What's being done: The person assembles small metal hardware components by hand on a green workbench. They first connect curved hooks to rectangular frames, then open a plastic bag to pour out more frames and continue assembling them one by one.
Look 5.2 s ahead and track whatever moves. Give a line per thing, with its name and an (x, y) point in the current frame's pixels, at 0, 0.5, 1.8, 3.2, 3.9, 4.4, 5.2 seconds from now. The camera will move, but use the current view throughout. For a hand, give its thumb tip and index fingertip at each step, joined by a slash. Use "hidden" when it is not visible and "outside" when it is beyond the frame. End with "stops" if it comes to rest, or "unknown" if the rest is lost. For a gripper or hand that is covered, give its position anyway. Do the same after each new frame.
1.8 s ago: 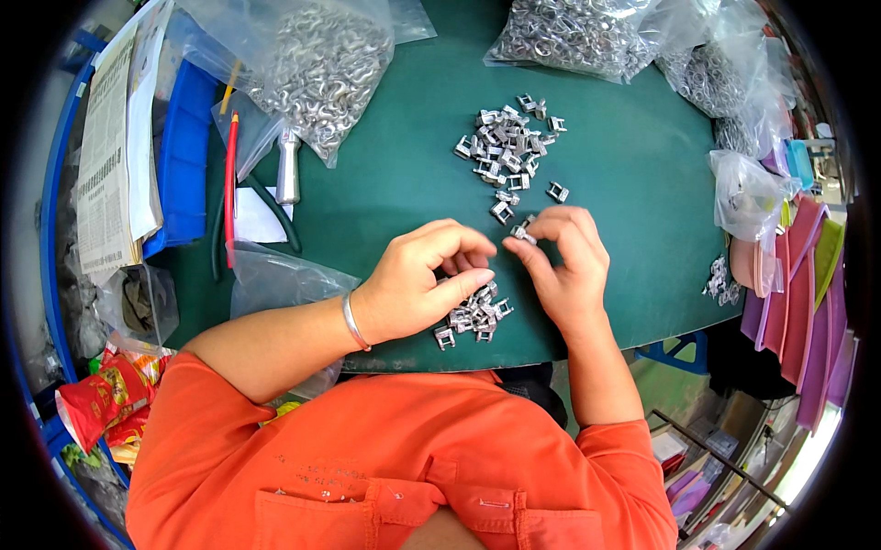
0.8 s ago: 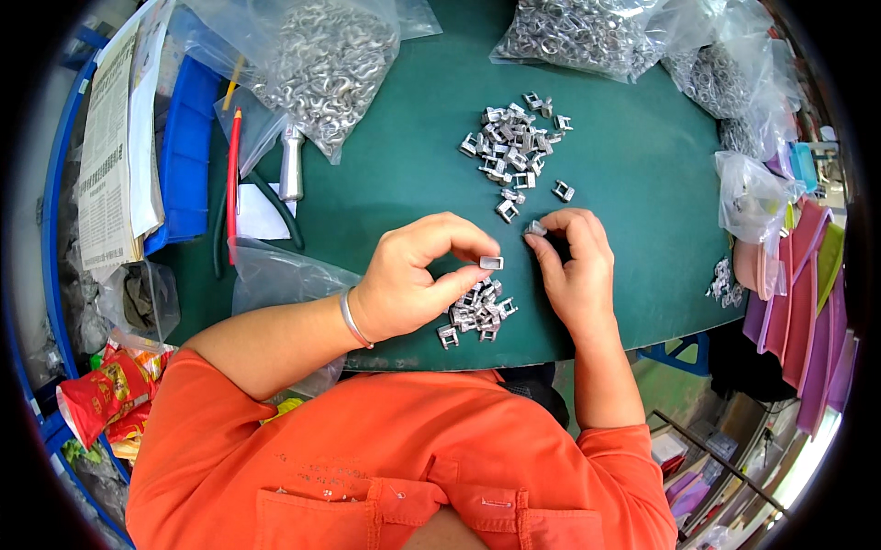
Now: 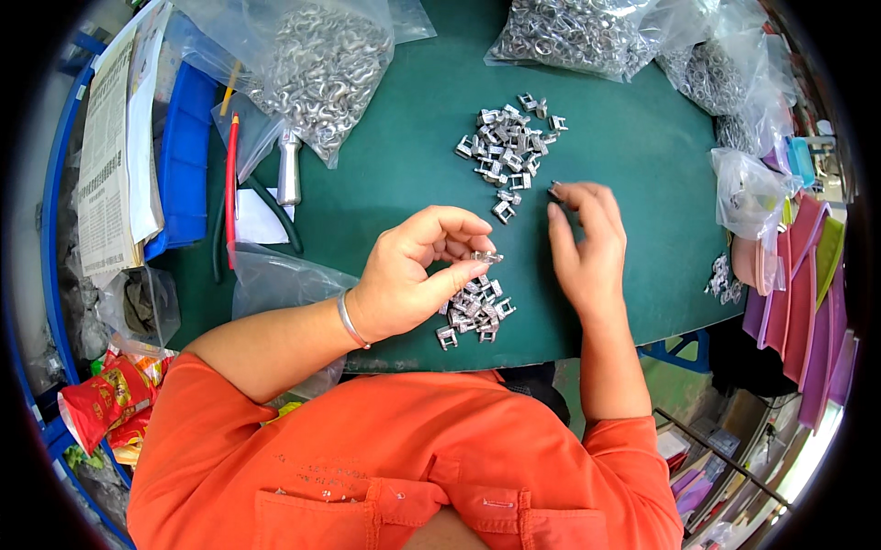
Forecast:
small rectangular metal frame: (556, 190) (519, 244) hidden hidden hidden hidden hidden
small rectangular metal frame: (504, 212) (504, 212) (515, 246) hidden hidden hidden hidden
small rectangular metal frame: (509, 198) (509, 198) (509, 198) (484, 249) (481, 256) (472, 260) hidden
small rectangular metal frame: (519, 181) (519, 181) (519, 181) (519, 181) (524, 224) (503, 255) (496, 285)
left hand: (478, 268)/(484, 238) (485, 290)/(484, 285) (486, 280)/(485, 246) (480, 272)/(479, 248) (477, 264)/(477, 248) (479, 276)/(484, 241) (477, 294)/(476, 279)
right hand: (559, 210)/(561, 194) (529, 245)/(528, 224) (511, 269)/(540, 224) (521, 246)/(518, 241) (521, 232)/(524, 223) (517, 255)/(511, 238) (542, 174)/(534, 161)

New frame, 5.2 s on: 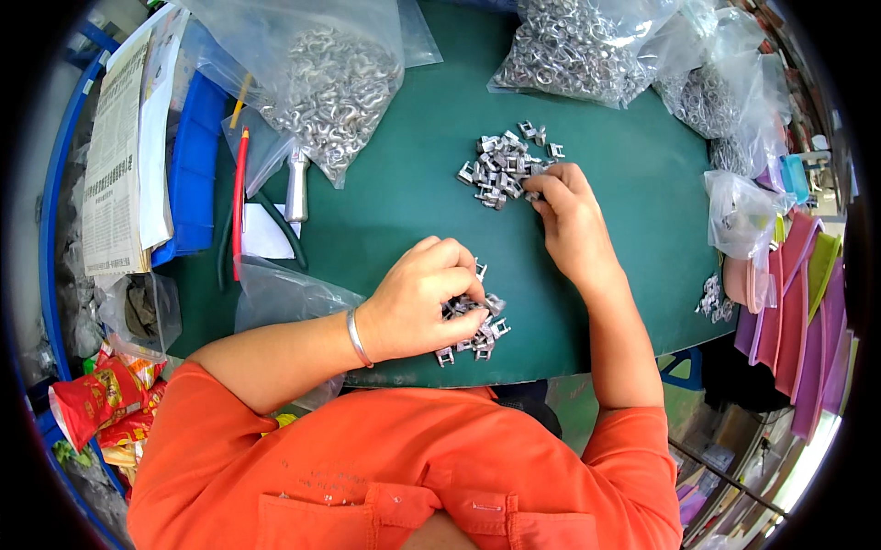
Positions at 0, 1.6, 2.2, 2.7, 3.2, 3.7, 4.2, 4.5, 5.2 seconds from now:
small rectangular metal frame: hidden (532, 254) (475, 267) hidden hidden hidden hidden hidden hidden
small rectangular metal frame: hidden (514, 214) (514, 214) (514, 214) (489, 238) (483, 279) hidden hidden hidden
small rectangular metal frame: hidden hidden hidden (529, 197) (529, 197) (529, 197) (529, 225) (481, 267) hidden
small rectangular metal frame: hidden (550, 208) (550, 208) (550, 208) (550, 208) (550, 208) (550, 208) (550, 208) (486, 278)
left hand: (474, 312)/(474, 298) (468, 280)/(480, 245) (462, 274)/(477, 254) (464, 288)/(480, 281) (466, 275)/(471, 241) (478, 290)/(479, 276) (476, 276)/(478, 267) (471, 276)/(475, 265) (479, 291)/(479, 268)
right hand: (539, 198)/(531, 186) (536, 255)/(537, 251) (525, 244)/(526, 234) (518, 242)/(522, 234) (500, 245)/(504, 234) (521, 257)/(516, 249) (516, 234)/(525, 219) (525, 243)/(523, 215) (503, 278)/(503, 269)

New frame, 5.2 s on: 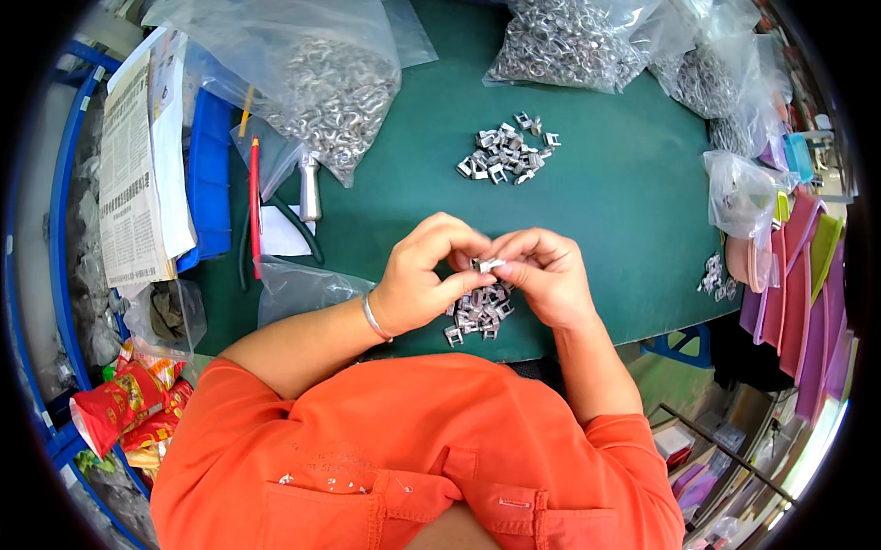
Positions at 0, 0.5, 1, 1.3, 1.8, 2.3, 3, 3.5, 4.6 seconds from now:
small rectangular metal frame: hidden (529, 179) (512, 246) (469, 251) hidden hidden hidden hidden hidden
small rectangular metal frame: hidden (510, 185) (510, 185) (503, 188) (511, 233) (487, 253) hidden hidden hidden
small rectangular metal frame: hidden (493, 175) (493, 175) (493, 175) (493, 175) (494, 171) (480, 243) hidden hidden
small rectangular metal frame: hidden hidden hidden hidden hidden hidden (497, 200) (511, 221) (474, 241)
left hand: (483, 276)/(482, 255) (469, 255)/(475, 244) (485, 280)/(485, 254) (464, 230)/(465, 226) (484, 259)/(478, 255) (471, 256)/(476, 246) (474, 249)/(481, 238) (482, 274)/(483, 263) (470, 248)/(466, 236)
right hand: (505, 263)/(504, 255) (534, 193)/(535, 182) (518, 255)/(534, 245) (515, 206)/(514, 195) (520, 236)/(510, 216) (505, 178)/(500, 164) (505, 233)/(507, 223) (502, 227)/(520, 202) (529, 219)/(537, 199)

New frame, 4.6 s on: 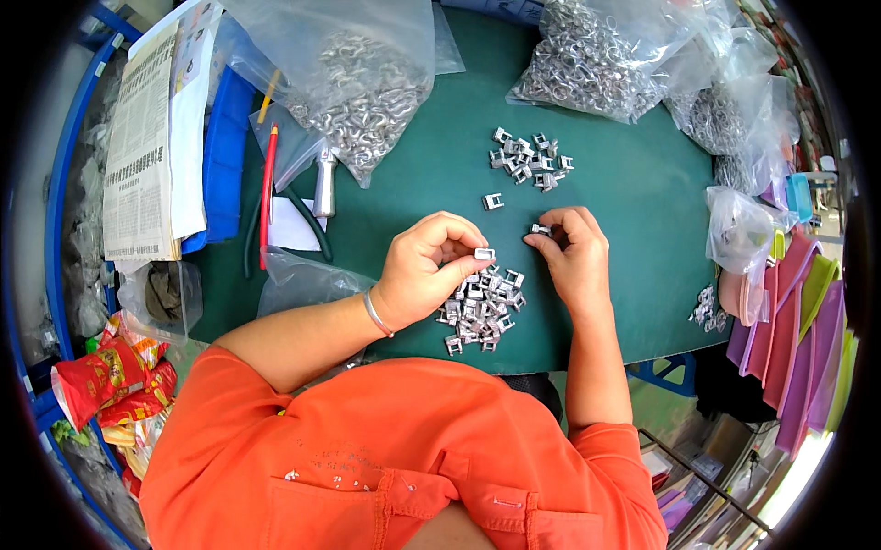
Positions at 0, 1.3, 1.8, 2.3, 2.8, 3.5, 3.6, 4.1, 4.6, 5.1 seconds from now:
small rectangular metal frame: (541, 230) (492, 266) (484, 261) (487, 261) (487, 261) (489, 268) stops
small rectangular metal frame: hidden (523, 242) (516, 252) (513, 252) (516, 257) (510, 268) (509, 270) stops
left hand: (479, 260)/(477, 248) (485, 272)/(484, 261) (485, 272)/(484, 221) (480, 272)/(488, 227) (480, 271)/(488, 229) (487, 279)/(497, 258) (488, 280)/(496, 260) (489, 281)/(494, 265) stops
right hand: (537, 238)/(547, 220) (522, 250)/(525, 240) (523, 258)/(516, 244) (524, 260)/(521, 244) (523, 263)/(523, 250) (502, 281)/(532, 238) (501, 283)/(533, 236) (517, 273)/(524, 249) (518, 282)/(523, 265) (513, 287)/(526, 264)

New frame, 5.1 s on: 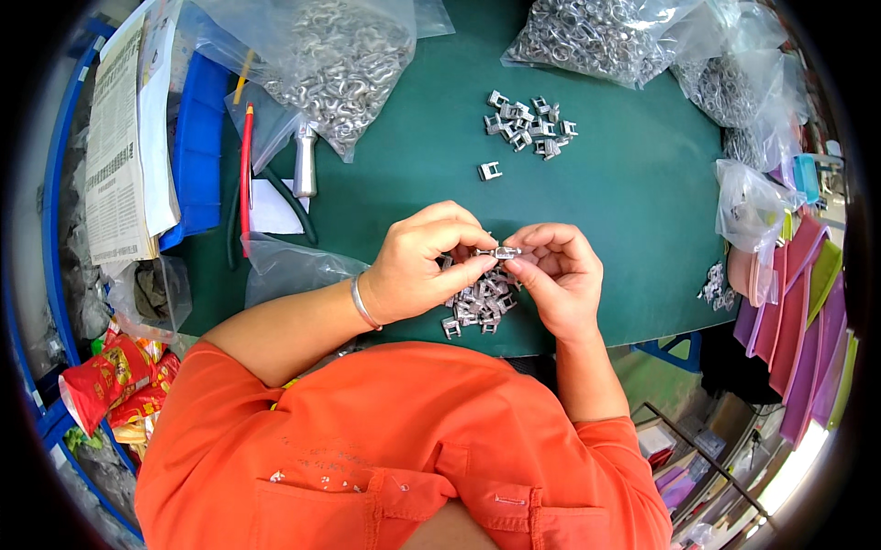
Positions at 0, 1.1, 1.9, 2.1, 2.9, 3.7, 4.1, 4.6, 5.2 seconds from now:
small rectangular metal frame: (487, 252) (482, 254) (482, 206) (485, 214) (491, 230) (490, 230) (494, 233) (489, 228) hidden
left hand: (487, 261)/(490, 246) (487, 260)/(488, 244) (476, 222)/(474, 194) (475, 228)/(474, 193) (482, 237)/(478, 213) (479, 237)/(480, 210) (487, 245)/(483, 217) (476, 234)/(470, 200) (449, 200)/(440, 161)
right hand: (513, 264)/(527, 239) (507, 263)/(516, 239) (532, 40)/(517, 31) (502, 217)/(500, 193) (498, 237)/(501, 226) (496, 244)/(498, 226) (501, 247)/(512, 228) (497, 238)/(492, 220) (515, 124)/(508, 115)

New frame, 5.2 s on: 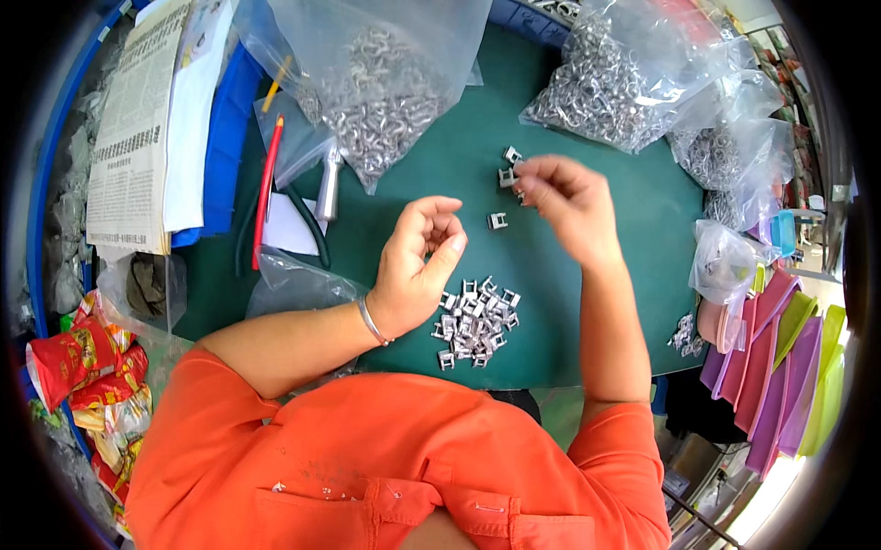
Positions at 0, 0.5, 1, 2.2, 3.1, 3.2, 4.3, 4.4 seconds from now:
small rectangular metal frame: (497, 220) (492, 260) (494, 265) hidden hidden hidden hidden hidden
left hand: (461, 243)/(457, 206) (476, 266)/(486, 242) (478, 270)/(486, 257) (473, 300)/(488, 304) (484, 303)/(486, 271) (484, 304)/(487, 271) (485, 283)/(487, 271) (479, 284)/(486, 272)
right hand: (527, 181)/(521, 171) (496, 267)/(505, 240) (498, 274)/(502, 262) (538, 229)/(531, 201) (505, 283)/(508, 266) (505, 283)/(508, 266) (500, 291)/(529, 257) (506, 289)/(528, 260)

